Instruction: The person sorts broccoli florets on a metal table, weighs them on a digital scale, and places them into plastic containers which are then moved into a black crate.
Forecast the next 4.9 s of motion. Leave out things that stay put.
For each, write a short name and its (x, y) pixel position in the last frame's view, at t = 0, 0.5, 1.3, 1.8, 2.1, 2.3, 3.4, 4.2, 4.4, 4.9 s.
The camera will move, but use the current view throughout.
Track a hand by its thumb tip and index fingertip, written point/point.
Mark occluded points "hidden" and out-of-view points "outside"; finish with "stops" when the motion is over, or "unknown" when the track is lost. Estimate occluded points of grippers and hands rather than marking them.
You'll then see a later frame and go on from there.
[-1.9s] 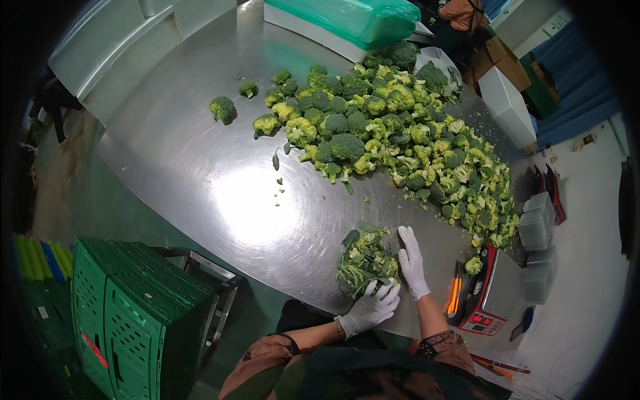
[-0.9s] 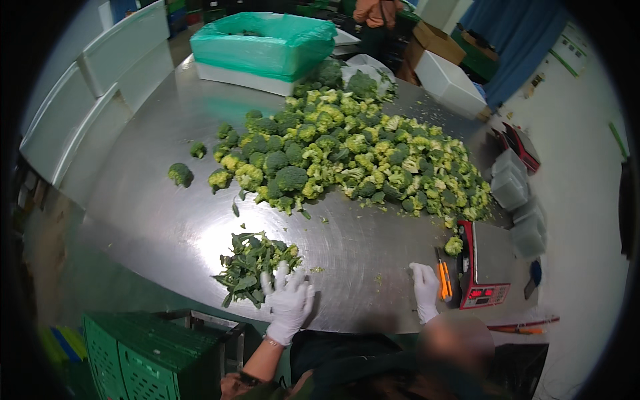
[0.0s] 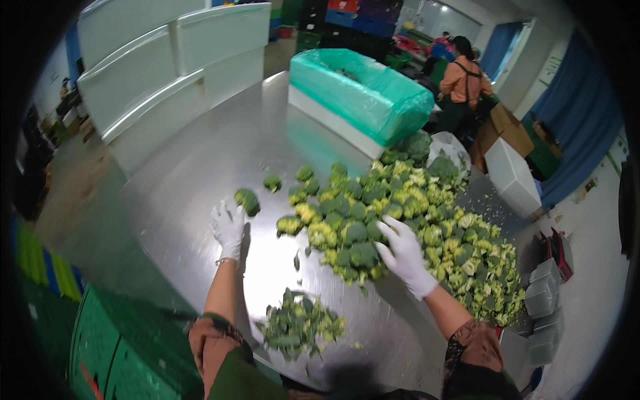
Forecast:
round broccoli floret: (246, 201) (300, 193) hidden hidden hidden hidden hidden hidden hidden hidden
left hand: (242, 210)/(222, 201) (305, 196)/(303, 186) (412, 214)/(404, 201) (463, 277)/(465, 255) (484, 250)/(475, 242) (475, 151)/(472, 157) (354, 285)/(347, 234) (457, 306)/(474, 268) (454, 314)/(461, 279) (349, 308)/(369, 275)
right hand: (379, 245)/(382, 223) (332, 199)/(335, 185) (415, 223)/(410, 206) (461, 275)/(470, 261) (460, 284)/(470, 270) (462, 280)/(471, 265) (463, 279)/(474, 259) (451, 302)/(472, 286) (463, 323)/(487, 309) (386, 348)/(417, 322)

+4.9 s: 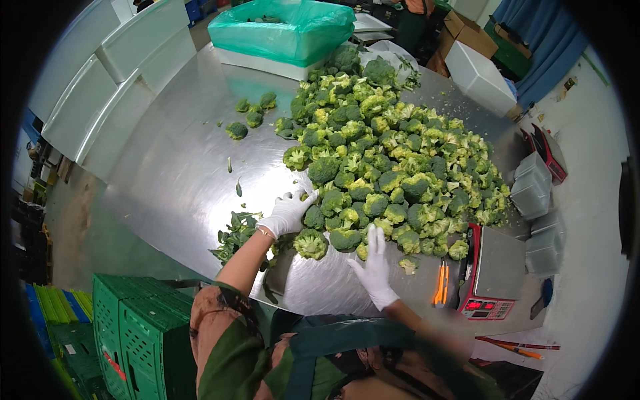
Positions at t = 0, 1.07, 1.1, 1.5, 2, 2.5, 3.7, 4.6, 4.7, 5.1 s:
pale broccoli floret: (310, 243) (310, 243) (310, 243) (322, 238) (323, 235) (469, 188) hidden hidden hidden hidden
small broccoli piece: hidden hidden hidden hidden hidden (285, 228) (285, 228) (314, 214) (340, 216) hidden
left hand: (305, 225)/(317, 188) (306, 177)/(306, 165) (293, 183)/(291, 173) (309, 230)/(309, 222) (319, 216)/(325, 188) (444, 191)/(437, 146) (392, 219)/(387, 205) (315, 220)/(314, 205) (343, 229)/(335, 203) (251, 160)/(241, 149)
right hand: (348, 260)/(373, 226) (361, 244)/(382, 209) (338, 253)/(354, 214) (323, 254)/(325, 226) (323, 248)/(325, 235) (461, 195)/(484, 179) (375, 257)/(385, 240) (338, 226)/(337, 212) (345, 215)/(345, 200) (457, 197)/(468, 185)

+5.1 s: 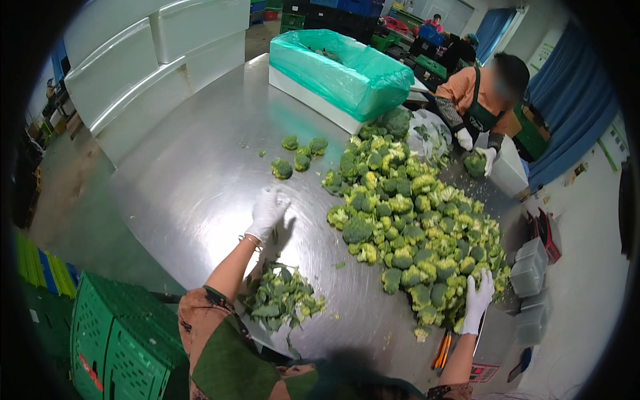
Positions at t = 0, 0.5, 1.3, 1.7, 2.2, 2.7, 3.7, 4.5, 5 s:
clear plastic clamshell container: hidden hidden hidden hidden hidden hidden (518, 328) (496, 337) (501, 334)
bunch of small broccoli florets: (298, 156) (307, 149) (352, 181) (465, 257) hidden hidden hidden hidden hidden
left hand: (291, 204)/(280, 188) (307, 169)/(300, 132) (343, 204)/(350, 174) (450, 262)/(470, 242) (419, 298)/(423, 286) (407, 336)/(406, 339) (460, 345)/(458, 342) (470, 284)/(478, 264) (460, 292)/(467, 275)
right hand: (472, 279)/(483, 270) (353, 175)/(358, 153) (359, 182)/(358, 172) (469, 261)/(476, 255) (474, 348)/(471, 342) (456, 385)/(453, 385) (533, 329)/(532, 328) (491, 366)/(497, 361) (488, 274)/(496, 258)

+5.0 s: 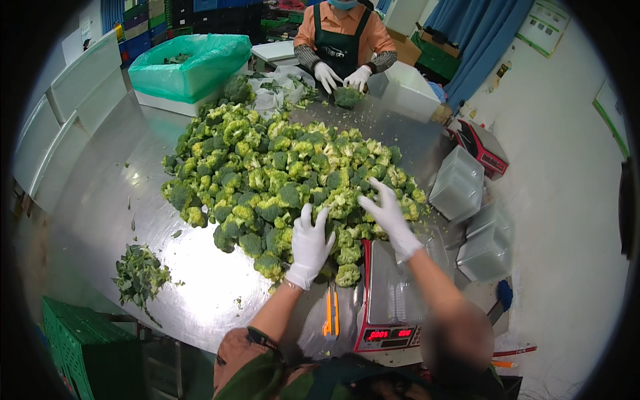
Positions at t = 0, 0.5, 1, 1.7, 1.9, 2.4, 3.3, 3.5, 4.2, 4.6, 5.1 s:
handful of broccoli florets: (366, 202) (337, 190) (347, 190) (436, 290) (431, 297) (430, 291) (437, 296) (435, 296) (429, 297) (437, 306) (437, 306)
green broccoli floret: hidden hidden (287, 220) (407, 284) (407, 286) (407, 289) hidden hidden hidden (404, 279) (403, 281)
green broccoli floret: hidden hidden hidden hidden hidden hidden hidden hidden hidden (307, 228) (438, 285)
left hand: (330, 233)/(323, 208) (332, 238)/(330, 215) (303, 229)/(280, 208) (404, 303)/(426, 281) (396, 302)/(422, 281) (410, 301)/(418, 276) (413, 300)/(420, 268) (413, 299)/(419, 270) (417, 301)/(425, 272) (301, 235)/(314, 210) (422, 295)/(445, 259)
right hand: (359, 199)/(371, 177) (332, 201)/(336, 180) (349, 197)/(352, 180) (435, 284)/(448, 271) (423, 295)/(434, 280) (427, 283)/(439, 264) (430, 312)/(444, 300) (431, 312)/(441, 304) (423, 305)/(439, 280) (454, 311)/(467, 291) (444, 291)/(451, 268)

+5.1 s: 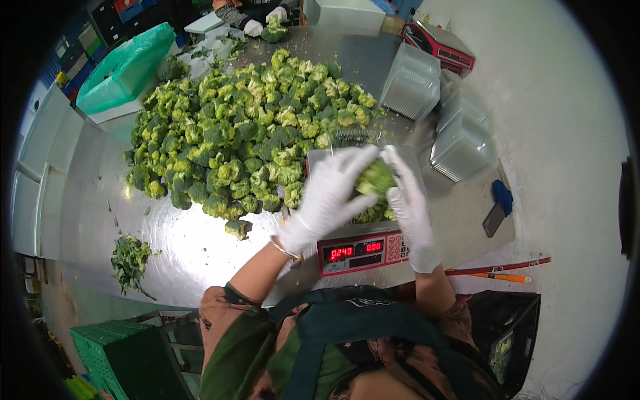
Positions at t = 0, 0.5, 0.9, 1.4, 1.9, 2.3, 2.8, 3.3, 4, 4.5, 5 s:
green broccoli floret: (352, 187) (352, 188) (351, 195) (336, 196) (354, 206) (367, 203) (411, 171) (397, 184) hidden hidden (393, 176)
green broccoli floret: (375, 178) (381, 159) (370, 174) (373, 171) (363, 176) stops
left hand: (368, 196)/(376, 146) (364, 199)/(352, 177) (354, 205)/(348, 173) (344, 204)/(317, 176) (356, 219)/(337, 189) (357, 216)/(346, 192) (365, 217)/(359, 193) (372, 214)/(365, 208) (374, 211)/(372, 191) (368, 203)/(363, 180) (266, 210)/(276, 191)
right hand: (386, 184)/(391, 156) (379, 172)/(380, 140) (374, 183)/(367, 155) (375, 178)/(371, 157) (364, 181)/(359, 166) (377, 214)/(363, 181) (424, 163)/(419, 144) (409, 180)/(408, 163) (377, 185)/(382, 165) (388, 175)/(388, 157) (444, 205)/(441, 195)

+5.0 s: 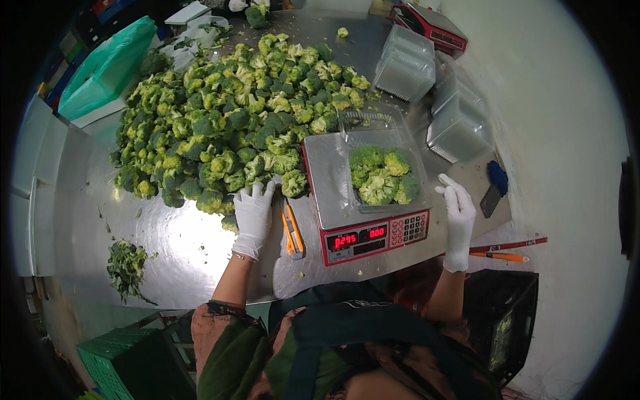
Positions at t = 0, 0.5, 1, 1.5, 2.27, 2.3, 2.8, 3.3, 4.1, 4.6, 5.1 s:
small broccoli floret: hidden hidden (266, 198) (362, 188) stops
left hand: (262, 200)/(271, 179) (251, 197)/(249, 190) (269, 204)/(256, 191) (353, 194)/(360, 177) (368, 183)/(364, 147) (368, 185)/(363, 149) (249, 186)/(255, 178) (314, 189)/(311, 182) (341, 199)/(334, 183) (342, 201)/(333, 181) (280, 143)/(281, 135)
right hand: (448, 188)/(444, 178) (436, 216)/(423, 211) (366, 226)/(361, 216) (427, 199)/(418, 192) (450, 192)/(438, 188) (450, 193)/(438, 188) (470, 173)/(456, 168) (422, 123)/(415, 124) (412, 187)/(408, 201) (412, 199)/(404, 206) (440, 220)/(425, 219)

